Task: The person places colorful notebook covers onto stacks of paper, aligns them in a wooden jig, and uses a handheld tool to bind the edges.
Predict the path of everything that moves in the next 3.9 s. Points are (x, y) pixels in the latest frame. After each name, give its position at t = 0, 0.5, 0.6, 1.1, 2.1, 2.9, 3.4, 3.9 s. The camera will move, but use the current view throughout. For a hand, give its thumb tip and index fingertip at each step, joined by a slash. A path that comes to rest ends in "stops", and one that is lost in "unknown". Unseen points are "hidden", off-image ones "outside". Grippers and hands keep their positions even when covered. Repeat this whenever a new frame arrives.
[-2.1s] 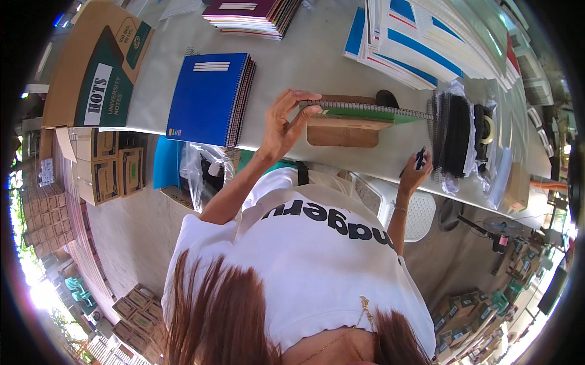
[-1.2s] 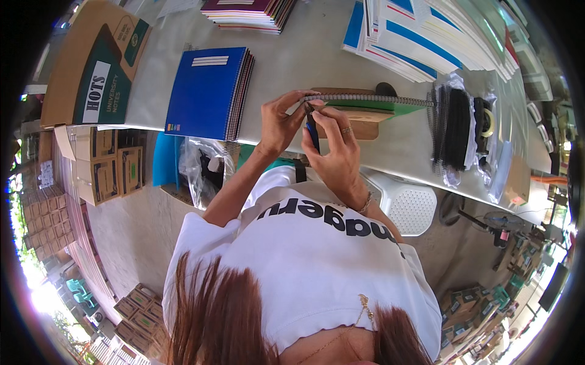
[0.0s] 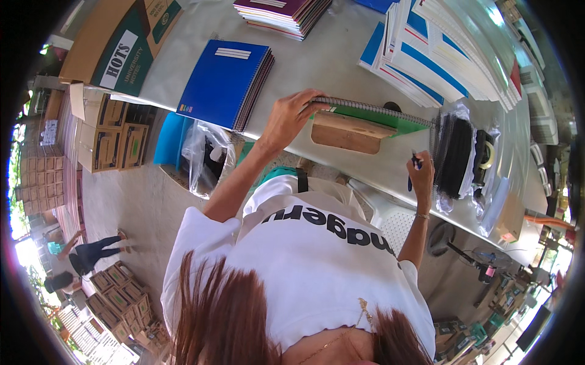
green spiral notebook: (373, 114) (264, 56) (231, 57) (218, 81) (232, 72) stops
red notebook: (516, 78) (516, 78) (516, 78) (516, 78) (516, 78) (516, 78) (492, 36) (489, 31)
clear plastic sheet: (492, 41) (492, 41) (492, 41) (492, 41) (498, 34) (531, 42) (532, 44) (527, 48)
left hand: (318, 106)/(320, 98) (186, 70)/(183, 63) (162, 83)/(163, 78) (174, 100)/(174, 102) (195, 76)/(180, 71) (487, 56)/(494, 39) (477, 59)/(482, 37) (483, 55)/(481, 38)
right hand: (410, 161)/(415, 154) (413, 156)/(419, 150) (412, 155)/(418, 150) (413, 154)/(419, 151) (493, 82)/(502, 63) (536, 54)/(525, 42) (534, 49)/(523, 40) (529, 50)/(516, 47)

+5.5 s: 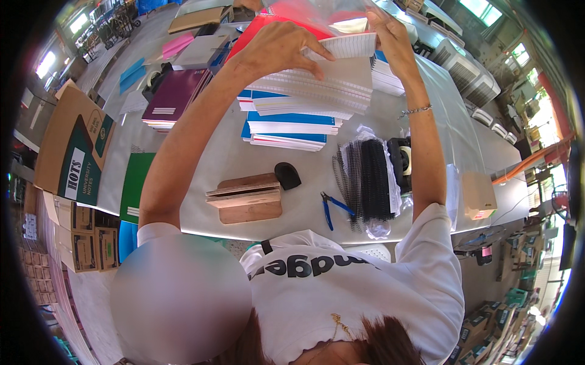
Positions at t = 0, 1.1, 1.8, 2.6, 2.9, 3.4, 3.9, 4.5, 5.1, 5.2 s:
red notebook: (291, 33) (287, 46) (279, 42) (289, 41) (256, 36) (135, 73) (81, 153) (292, 176) (298, 172) (294, 175)
clear plastic sheet: (324, 13) (305, 6) (305, 3) (327, 8) (364, 18) (280, 28) (316, 75) stops
left hand: (320, 80)/(324, 55) (373, 83)/(364, 50) (363, 61)/(352, 52) (357, 65)/(358, 59) (330, 20)/(341, 8) (77, 60)/(87, 29) unknown
right hand: (370, 14)/(361, 24) (355, 18)/(345, 19) (352, 18)/(336, 13) (376, 4)/(362, 2) outside (331, 53)/(323, 41) (336, 145)/(320, 122) (313, 193)/(319, 176) (322, 186)/(326, 176) (319, 190)/(322, 181)

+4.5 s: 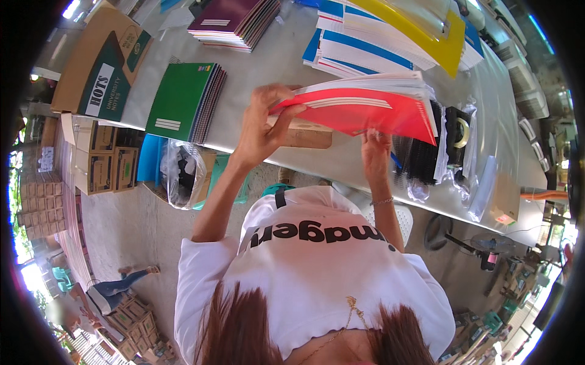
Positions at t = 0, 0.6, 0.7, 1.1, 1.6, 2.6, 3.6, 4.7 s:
red notebook: (361, 107) (360, 107) (354, 110) (281, 111) (277, 107) (277, 101) (270, 115) (271, 95)
black spiral coil: hidden hidden hidden hidden hidden (438, 155) (350, 144) (363, 120)
left hand: (295, 105)/(290, 94) (313, 106)/(309, 88) (300, 111)/(291, 90) (254, 119)/(248, 106) (207, 91)/(215, 77) (333, 135)/(316, 101) (328, 147)/(319, 137) (331, 115)/(337, 98)
right hand: (370, 133)/(380, 118) (376, 129)/(383, 121) (372, 133)/(377, 126) (357, 138)/(361, 123) (418, 173)/(430, 172) (449, 147)/(444, 141) (343, 148)/(340, 139) (350, 116)/(353, 111)

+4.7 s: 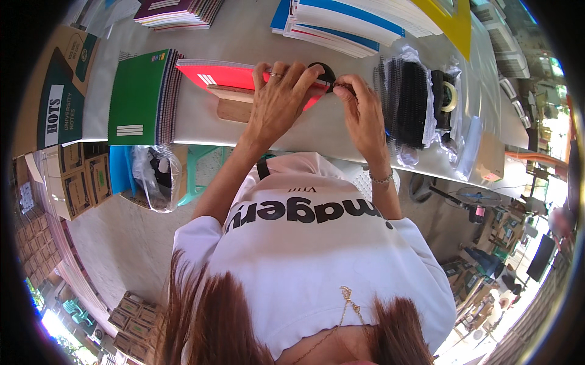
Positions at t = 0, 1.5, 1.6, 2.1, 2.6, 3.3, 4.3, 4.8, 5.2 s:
red notebook: (239, 78) (234, 77) (235, 76) (236, 87) (244, 77) (246, 75) (234, 73) (225, 68) (249, 82)
black spiral coil: (352, 94) (353, 105) (355, 99) (333, 103) (341, 110) (336, 118) (337, 134) (326, 125) (312, 125)
black rounded handheld tool: (323, 74) (338, 78) (337, 78) (333, 85) (336, 91) (322, 90) (297, 108) (282, 92) (277, 81)
left hand: (312, 90)/(318, 71) (315, 100)/(321, 84) (314, 101)/(320, 83) (296, 97)/(281, 79) (292, 96)/(283, 78) (286, 100)/(280, 81) (285, 113)/(273, 65) (284, 109)/(266, 51) (282, 106)/(251, 52)
right hand: (336, 91)/(339, 84) (353, 76)/(324, 59) (351, 81)/(323, 62) (336, 100)/(317, 78) (329, 101)/(317, 77) (315, 100)/(305, 75) (297, 123)/(279, 86) (281, 115)/(271, 80) (272, 102)/(268, 73)

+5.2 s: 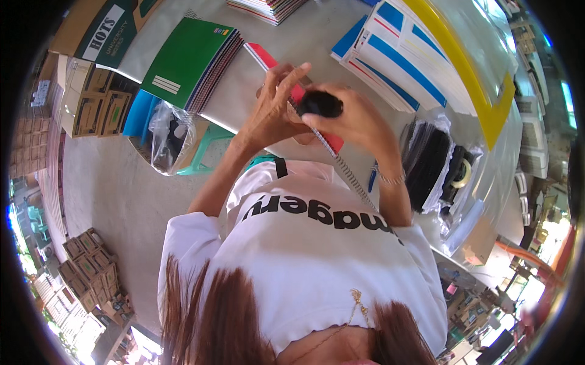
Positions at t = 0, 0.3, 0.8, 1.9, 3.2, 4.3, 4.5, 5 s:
red notebook: (294, 94) (292, 94) (292, 96) (300, 107) (299, 100) (303, 97) stops
black spiral coil: (334, 155) (335, 145) (328, 139) (328, 129) (322, 121) (316, 104) (315, 102) (313, 97)
black rounded handheld tool: (320, 104) (317, 103) (307, 91) (293, 86) (283, 70) (280, 48) (289, 49) (285, 51)
left hand: (314, 127)/(308, 68) (290, 100)/(281, 61) (279, 94)/(274, 68) (289, 96)/(282, 68) (266, 71)/(264, 54) (265, 57)/(265, 30) (266, 59)/(265, 30) (268, 58)/(269, 32)
right hand: (309, 120)/(314, 93) (309, 120)/(310, 93) (294, 111)/(300, 82) (285, 98)/(290, 71) (276, 83)/(282, 61) (271, 57)/(274, 42) (275, 57)/(284, 44) (278, 52)/(282, 45)

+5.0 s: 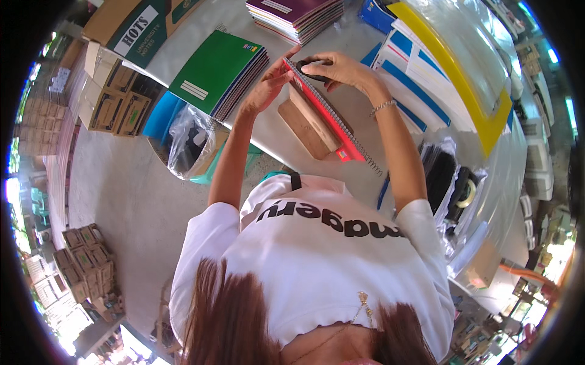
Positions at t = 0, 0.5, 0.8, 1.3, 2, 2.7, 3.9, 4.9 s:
blue-handled pliers: (383, 190) (383, 190) (379, 183) (288, 108) (278, 124) (384, 183) stops
red notebook: (324, 112) (350, 120) (346, 123) (342, 120) (344, 116) (321, 100) (224, 69) (216, 59)
black spiral coil: (334, 115) (356, 115) (353, 123) (353, 124) (353, 116) (346, 103) (252, 86) hidden
black rounded handheld tool: (313, 69) (341, 101) stops
left hand: (296, 74)/(299, 51) (302, 103)/(301, 91) (303, 110)/(305, 99) (301, 108)/(308, 100) (298, 108)/(308, 99) (301, 89)/(307, 82) (202, 64)/(194, 54) (320, 25)/outside
right hand: (306, 69)/(309, 65) (377, 170)/(394, 160) (375, 196)/(387, 188) (294, 139)/(307, 121) (291, 123)/(297, 115) (400, 153)/(423, 145) (247, 82)/(265, 65) (507, 140)/(513, 125)

